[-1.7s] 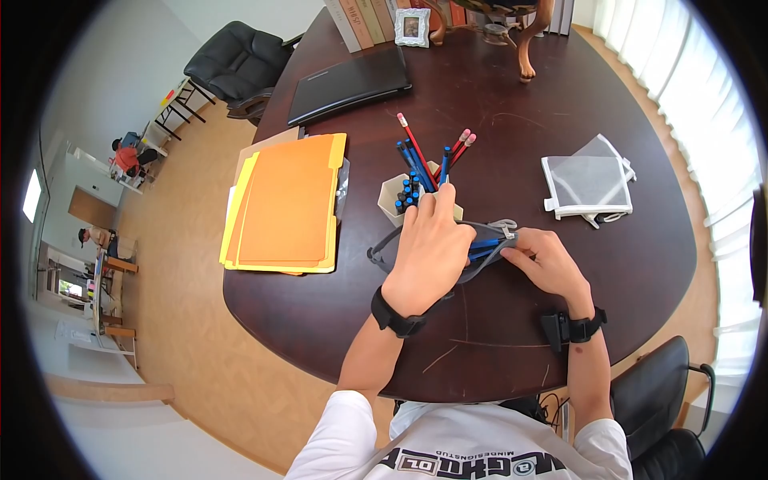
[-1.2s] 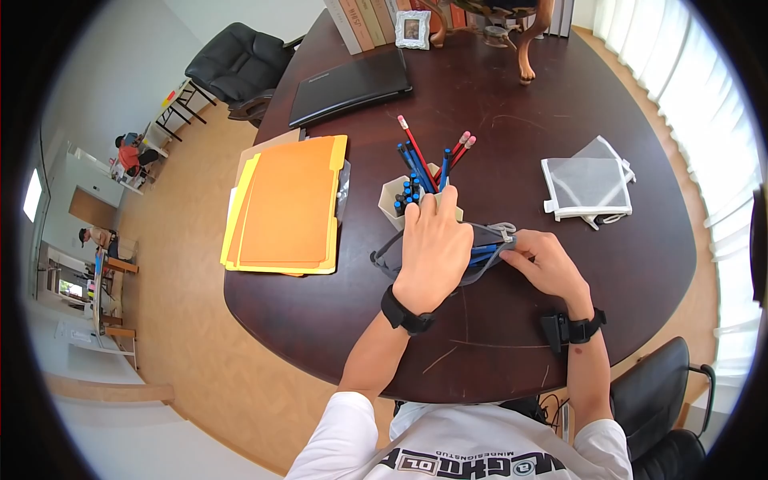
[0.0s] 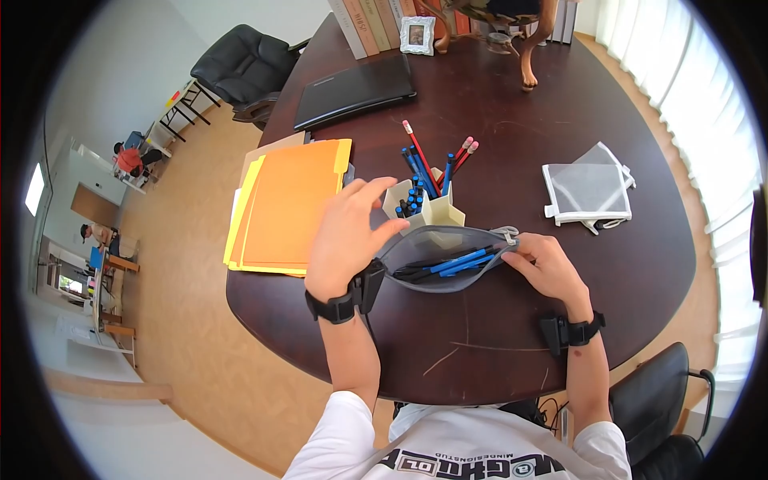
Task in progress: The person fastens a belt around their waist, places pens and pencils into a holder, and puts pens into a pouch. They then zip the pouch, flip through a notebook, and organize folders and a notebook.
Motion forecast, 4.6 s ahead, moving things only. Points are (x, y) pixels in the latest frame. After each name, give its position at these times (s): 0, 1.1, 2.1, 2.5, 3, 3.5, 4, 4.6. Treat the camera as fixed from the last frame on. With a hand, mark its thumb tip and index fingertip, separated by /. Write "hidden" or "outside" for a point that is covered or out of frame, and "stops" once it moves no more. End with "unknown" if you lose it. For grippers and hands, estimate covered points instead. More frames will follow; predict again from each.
gray mesh zipper pouch: (442, 258) (442, 259) (469, 271) (471, 272) (480, 270) (468, 269) (458, 268) (441, 263)
bunch of black and blue pens: (410, 202) (333, 196) (473, 261) (479, 264) (477, 261) (474, 259) (460, 265) (437, 273)
left hand: (401, 224)/(391, 192) (290, 194)/(282, 171) (470, 258)/(486, 233) (479, 255)/(500, 226) (488, 261)/(509, 227) (475, 252)/(484, 224) (471, 252)/(464, 224) (406, 227)/(410, 201)
right hand: (509, 256)/(507, 250) (505, 256)/(522, 259) stops

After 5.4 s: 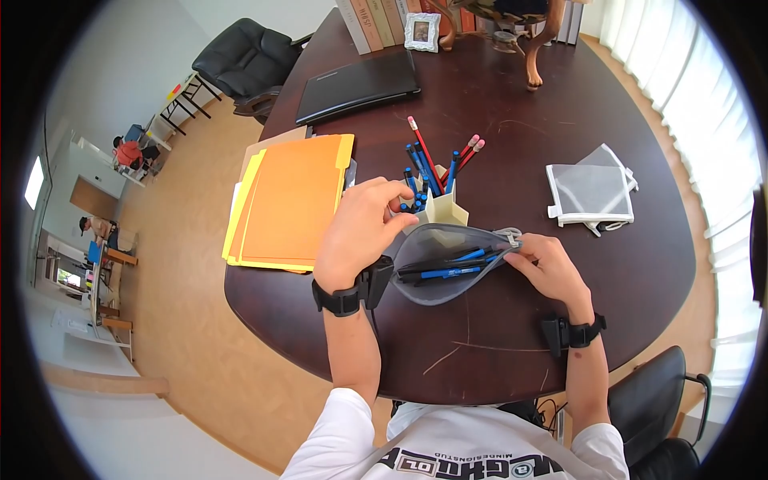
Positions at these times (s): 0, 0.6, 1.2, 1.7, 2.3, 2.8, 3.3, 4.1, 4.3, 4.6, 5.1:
gray mesh zipper pouch: (446, 262) (446, 264) (444, 264) (445, 264) (455, 268) (459, 272) (461, 275) (446, 276) stops
pair of blue pens: (409, 204) (372, 192) (337, 218) (409, 240) (460, 264) (458, 251) (470, 267) hidden hidden hidden hidden
pair of blue pens: hidden hidden (420, 198) (420, 198) (420, 198) (420, 198) (416, 196) (413, 194) (403, 197) (387, 193) (366, 195)
left hand: (412, 220)/(406, 201) (353, 188)/(345, 180) (303, 206)/(294, 197) (418, 243)/(402, 228) (458, 247)/(467, 221) (470, 255)/(452, 224) (474, 241)/(475, 214) (421, 202)/(410, 192) (405, 198)/(397, 189) (377, 186)/(372, 175) (331, 194)/(322, 181)

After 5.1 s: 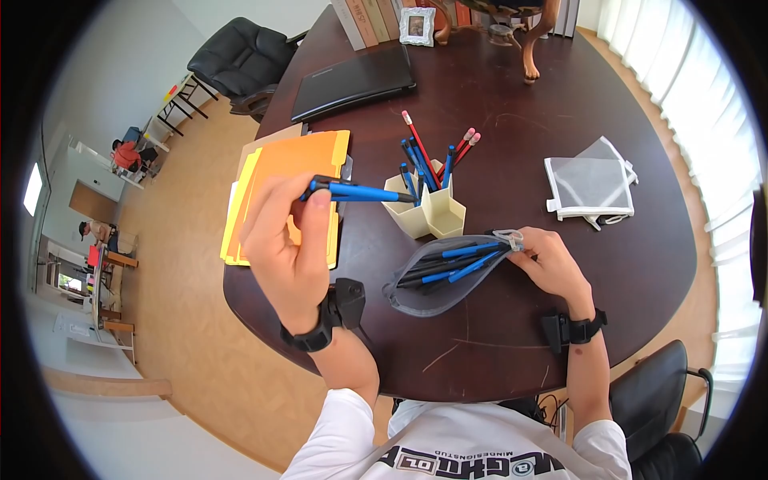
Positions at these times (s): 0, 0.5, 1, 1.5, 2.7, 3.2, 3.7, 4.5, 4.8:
gray mesh zipper pouch: (444, 272) (444, 273) (473, 267) (462, 275) (481, 255) (451, 249) (439, 242) (437, 251) (435, 255)
pair of blue pens: (358, 192) (371, 231) (476, 257) (465, 277) hidden hidden hidden hidden hidden
left hand: (322, 191)/(313, 179) (345, 215)/(355, 204) (456, 263)/(463, 246) (462, 256)/(466, 227) (465, 259)/(460, 240) (402, 246)/(404, 229) (392, 271)/(390, 247) (406, 286)/(393, 257) (409, 285)/(397, 255)
right hand: (509, 253)/(509, 247) (510, 254)/(510, 247) (509, 254)/(510, 248) (508, 253)/(512, 250) (508, 255)/(517, 253) (508, 253)/(518, 256) (494, 266)/(502, 253) (474, 275)/(481, 244) (475, 275)/(481, 248)

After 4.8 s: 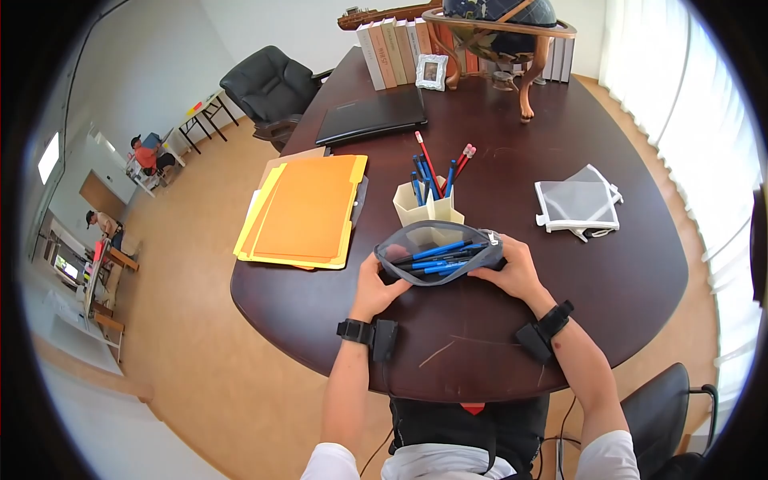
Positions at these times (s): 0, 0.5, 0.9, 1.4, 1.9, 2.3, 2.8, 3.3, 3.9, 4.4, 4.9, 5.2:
gray mesh zipper pouch: (437, 253) (437, 249) (437, 245) (439, 245) (441, 245) (439, 245) (439, 245) (438, 244) (445, 246) (458, 256) (462, 255) (471, 256)
pair of blue pens: (419, 191) (419, 191) (419, 191) (419, 191) (419, 191) (423, 193) (413, 196) (398, 172) (453, 168) hidden hidden hidden
left hand: (412, 280)/(403, 254) (401, 275)/(402, 248) (394, 266)/(398, 248) (382, 198)/(375, 180) (422, 193)/(423, 173) (421, 192)/(422, 184) (412, 194)/(406, 191) (388, 158)/(379, 154) (431, 199)/(423, 190) (461, 212)/(462, 204) (454, 223)/(456, 216) (466, 224)/(466, 218)

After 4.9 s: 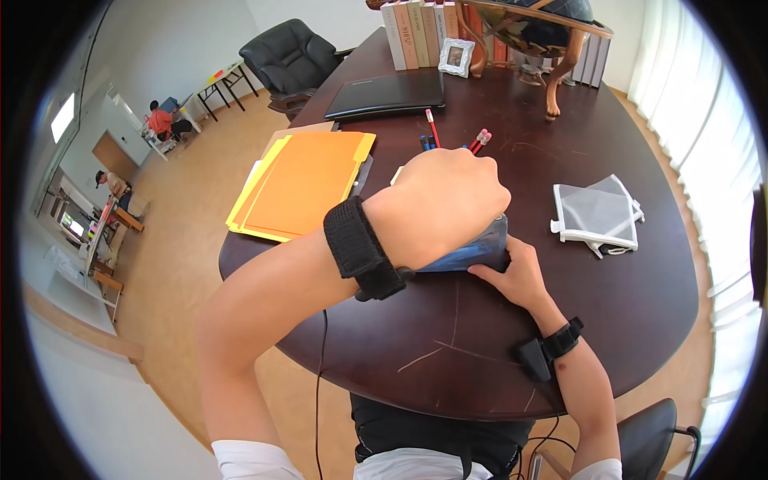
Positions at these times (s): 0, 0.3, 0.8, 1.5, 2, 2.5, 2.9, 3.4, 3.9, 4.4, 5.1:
gray mesh zipper pouch: (463, 254) (473, 256) (457, 247) (440, 240) (437, 238) (437, 238) (437, 238) (438, 239) (449, 252) (453, 254) (449, 246)
pair of blue pens: (427, 143) (427, 143) (427, 143) (427, 143) (427, 143) (421, 145) (385, 114) hidden hidden hidden (460, 215)
left hand: (454, 215)/(458, 208) (469, 219)/(470, 211) (443, 233)/(433, 213) (423, 207)/(415, 193) (422, 144)/(430, 126) (398, 118)/(396, 116) (360, 82)/(363, 78) (432, 167)/(441, 160) (445, 205)/(459, 197) (454, 215)/(458, 209) (449, 219)/(440, 201)

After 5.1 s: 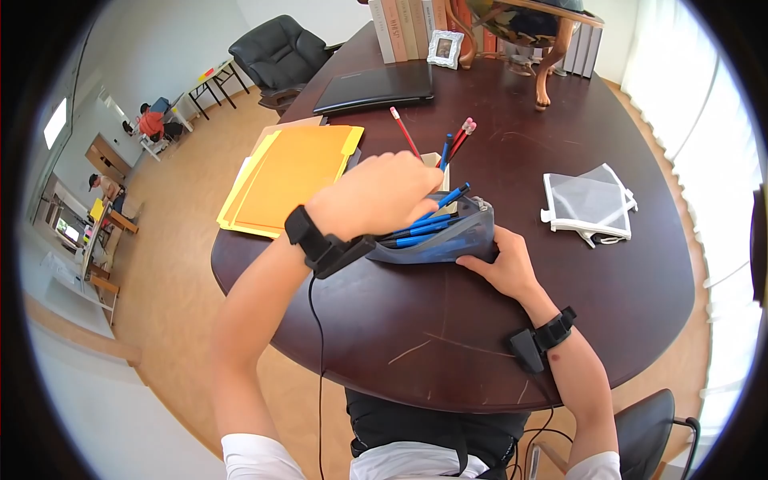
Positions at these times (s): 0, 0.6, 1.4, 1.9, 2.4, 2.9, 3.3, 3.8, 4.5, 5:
gray mesh zipper pouch: (437, 236) (443, 244) (425, 232) (423, 231) (422, 231) (437, 240) (423, 232) (363, 259) (458, 275) (468, 265)
pair of blue pens: (442, 203) (448, 218) hidden hidden hidden hidden hidden hidden hidden hidden
single blue pen: (445, 152) (445, 152) (445, 152) (428, 144) (390, 165) (430, 230) hidden hidden hidden hidden
left hand: (434, 208)/(425, 191) (430, 216)/(425, 203) (439, 150)/(435, 132) (424, 122)/(412, 117) (391, 134)/(379, 130) (434, 216)/(427, 198) (370, 250)/(367, 218) (456, 276)/(463, 238) (478, 261)/(473, 251) (468, 272)/(475, 245)
right hand: (462, 261)/(472, 236) (460, 263)/(471, 242) (460, 262)/(470, 243) (462, 263)/(470, 242) (460, 261)/(470, 242) (464, 263)/(471, 240) (469, 247)/(478, 225) (480, 270)/(481, 254) (485, 262)/(483, 249) (490, 273)/(490, 259)

